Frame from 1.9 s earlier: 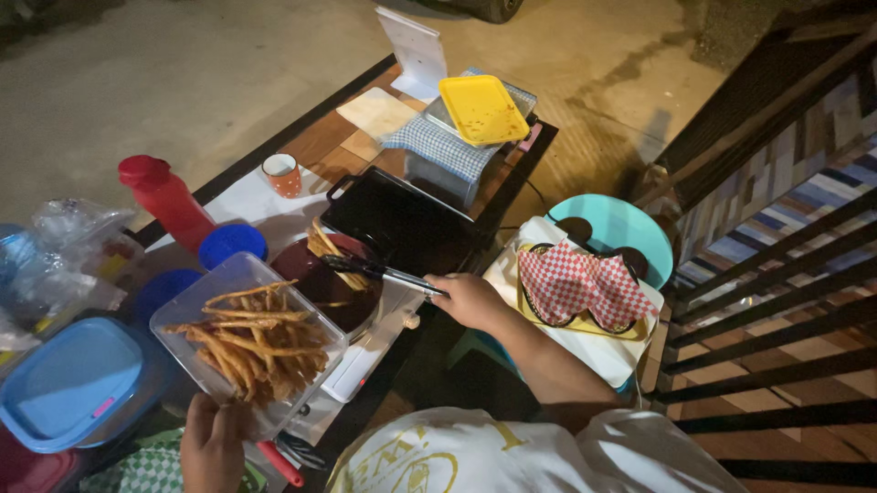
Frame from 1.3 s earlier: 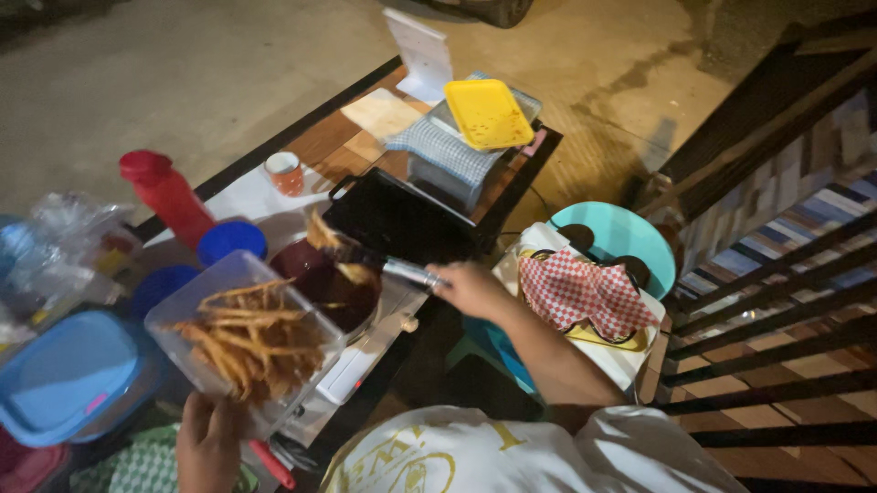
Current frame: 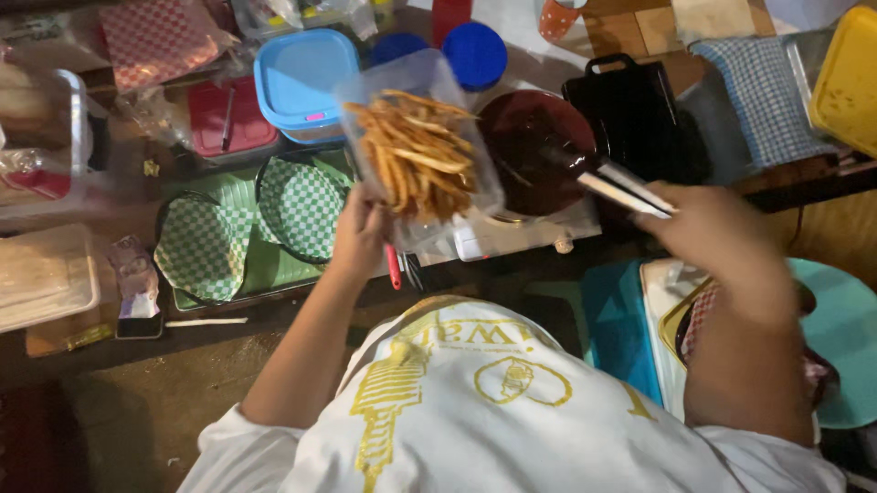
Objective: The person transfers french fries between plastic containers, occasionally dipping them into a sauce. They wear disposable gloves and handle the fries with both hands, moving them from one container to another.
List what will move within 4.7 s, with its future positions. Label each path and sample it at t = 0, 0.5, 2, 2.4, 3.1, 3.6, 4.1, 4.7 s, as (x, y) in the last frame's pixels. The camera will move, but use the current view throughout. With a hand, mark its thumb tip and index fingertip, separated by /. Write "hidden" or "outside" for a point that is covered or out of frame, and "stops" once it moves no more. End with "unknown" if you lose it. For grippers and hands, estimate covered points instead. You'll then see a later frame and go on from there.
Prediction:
clear rectangular container of fries: (418, 148) (381, 165) (430, 167) (434, 166) (436, 162) (410, 155) (356, 197) (23, 320)
metal tongs with black tips: (603, 179) (570, 192) (598, 194) (595, 194) (506, 207) (675, 173) (651, 189) hidden
left hand: (382, 205)/(383, 205) (353, 218)/(352, 223) (392, 215)/(393, 216) (394, 217)/(394, 217) (398, 207)/(398, 210) (380, 209)/(380, 209) (332, 264)/(330, 265) (39, 392)/(23, 377)
right hand: (640, 220)/(644, 194) (608, 222)/(606, 200) (601, 254)/(615, 232) (602, 258)/(615, 234) (578, 271)/(580, 220) (677, 232)/(695, 206) (640, 227)/(653, 209) (376, 241)/(371, 218)

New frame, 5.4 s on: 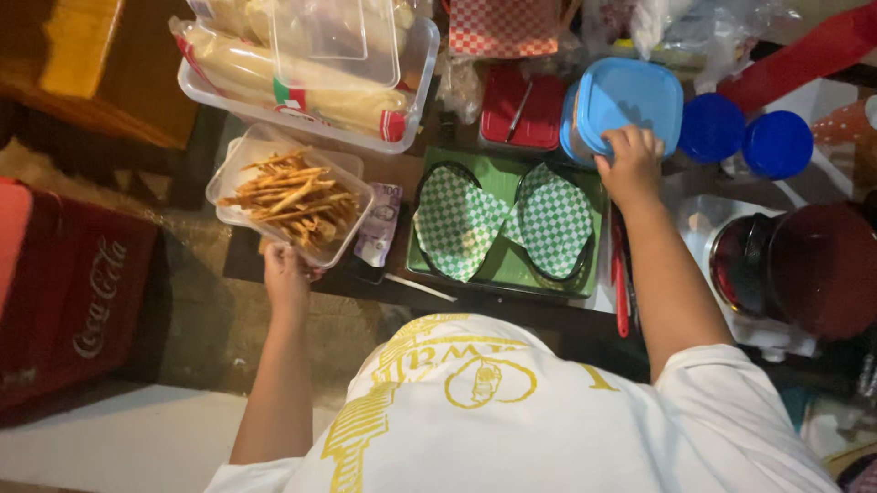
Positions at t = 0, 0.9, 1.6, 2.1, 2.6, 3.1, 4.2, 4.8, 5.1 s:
clear rectangular container of fries: (292, 196) (324, 187) stops
large blue plastic lid: (629, 107) (569, 275) (800, 114) (755, 116) (749, 132) stops
clear square tub with orange seasoning: (592, 145) (541, 275) (474, 237) (402, 255) (305, 293) (277, 316) (437, 236) stops
left hand: (290, 244)/(294, 248) (487, 191)/(535, 192) (409, 228)/(419, 171) (334, 292)/(300, 218) (226, 355)/(183, 290) (195, 383)/(152, 322) (373, 262)/(341, 196) (380, 259)/(349, 198) (380, 263)/(347, 201)
right hand: (597, 158)/(604, 134) (542, 371)/(542, 337) (849, 148)/(841, 139) (758, 139)/(753, 132) (526, 113)/(523, 112) (444, 128)/(430, 122) (583, 167)/(582, 126) (581, 166)/(581, 134) (595, 148)/(595, 129)

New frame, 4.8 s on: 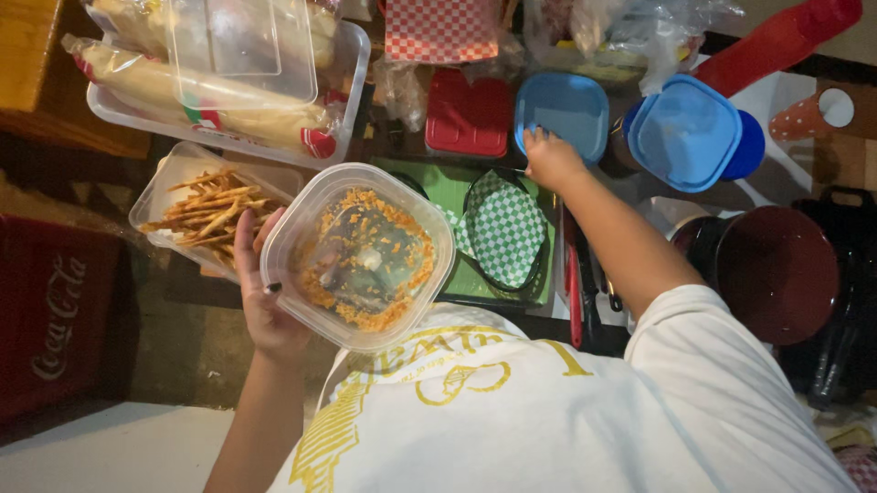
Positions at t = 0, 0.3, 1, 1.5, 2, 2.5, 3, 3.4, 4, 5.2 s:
clear square tub with orange seasoning: (358, 256) (355, 259) (338, 248) (379, 235) (417, 203) (485, 119) (497, 113) stops
blue plastic lid with pink sticker: (562, 119) (571, 122) (687, 67) (723, 138) (706, 157) stops
left hand: (268, 287)/(246, 217) (269, 291)/(243, 220) (261, 285)/(236, 205) (312, 269)/(277, 185) (376, 250)/(325, 192) (450, 140)/(426, 99) (425, 113)/(425, 101) (418, 87)/(416, 76) (441, 195)/(445, 139) outside
right hand: (533, 170)/(532, 137) (545, 152)/(544, 132) (721, 112)/(762, 87) (778, 124)/(789, 112) (846, 88)/outside (552, 113)/(566, 94) (558, 107)/(574, 85) (543, 136)/(567, 101) (537, 167)/(547, 125) outside/(718, 484)

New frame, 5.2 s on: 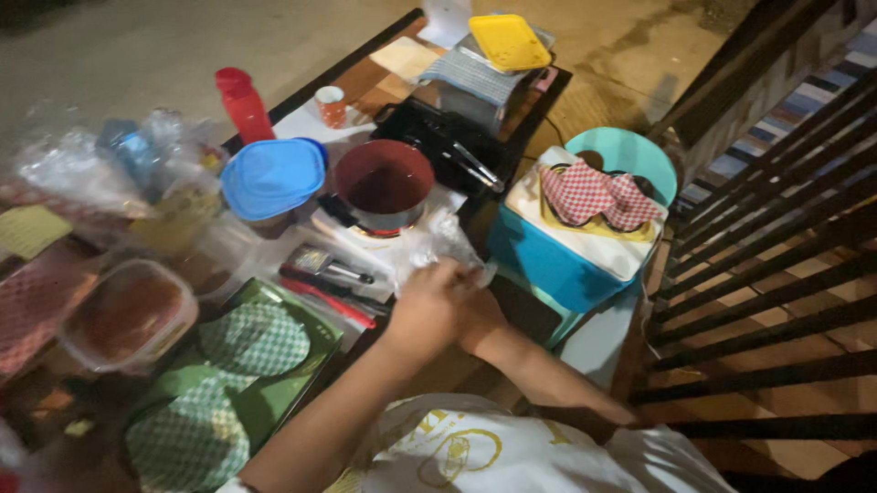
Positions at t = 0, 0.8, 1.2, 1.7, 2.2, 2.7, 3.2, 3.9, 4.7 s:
left hand: (462, 299)/(480, 277) (499, 302)/(506, 285) (456, 297)/(453, 281) (351, 248)/(350, 249) (447, 294)/(440, 280) (477, 301)/(480, 281) (478, 307)/(479, 273) (435, 312)/(425, 282) (435, 314)/(425, 284)
right hand: (446, 302)/(445, 279) (521, 207)/(491, 179) (476, 217)/(429, 204) (438, 282)/(401, 272) (467, 255)/(427, 244) (435, 284)/(423, 272) (471, 207)/(462, 218) (444, 205)/(450, 196) (450, 195)/(448, 195)

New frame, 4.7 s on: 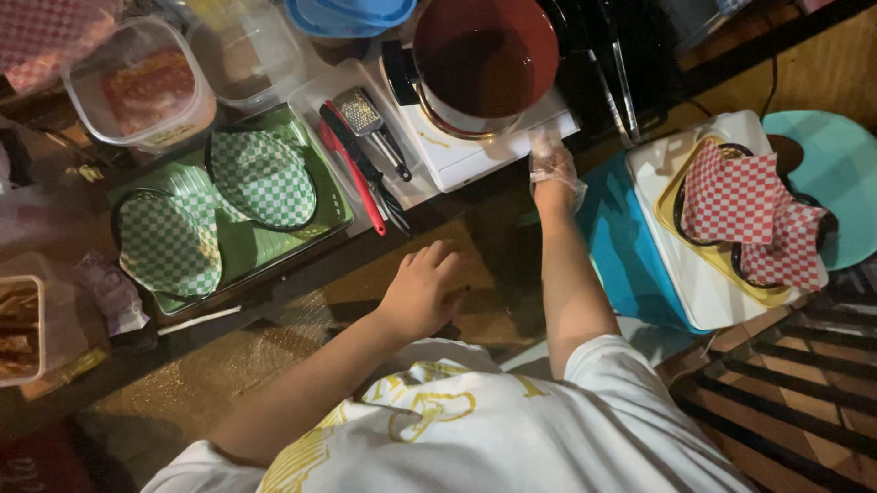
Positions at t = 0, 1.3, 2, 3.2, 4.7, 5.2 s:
clear rectangular container of fries: (19, 329) (19, 329) (19, 329) (19, 329) (55, 353) outside
left hand: (461, 297)/(466, 259) (466, 252)/(460, 230) (426, 293)/(407, 274) (381, 343)/(377, 322) outside/(11, 363) outside
right hand: (551, 139)/(548, 136) (607, 253)/(512, 205) (563, 272)/(510, 219) (220, 181)/(172, 170) (117, 330)/(112, 293) (51, 353)/(47, 332)

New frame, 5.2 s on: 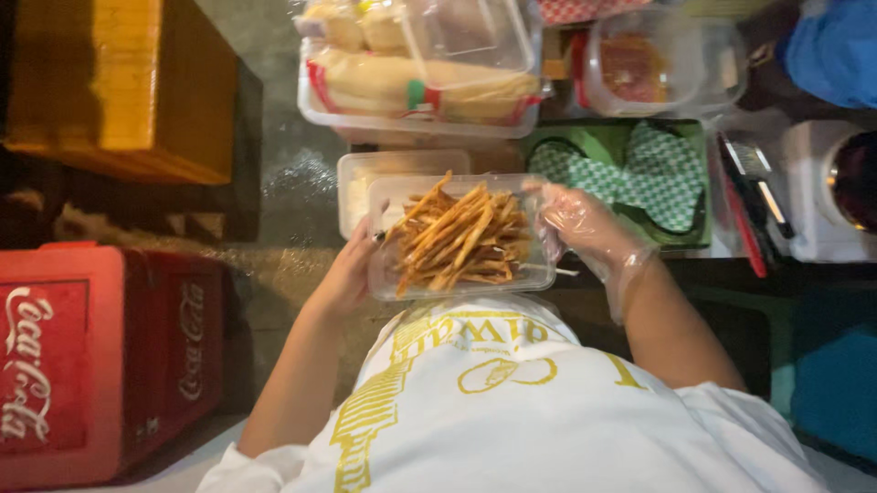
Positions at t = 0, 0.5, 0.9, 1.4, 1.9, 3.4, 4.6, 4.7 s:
clear rectangular container of fries: (460, 236) (561, 218) (587, 216) (597, 214) (603, 210) (606, 206) (601, 199) (604, 208)
left hand: (375, 242)/(386, 210) (500, 233)/(490, 196) (540, 231)/(523, 203) (545, 228)/(532, 200) (546, 228)/(531, 200) (556, 218)/(533, 187) (571, 201)/(559, 175) (588, 184)/(587, 171)
right hand: (543, 213)/(526, 193) (637, 197)/(622, 181) (646, 222)/(618, 205) (655, 221)/(630, 202) (665, 189)/(640, 172) (634, 193)/(619, 180) (714, 191)/(694, 153) (699, 198)/(678, 163)

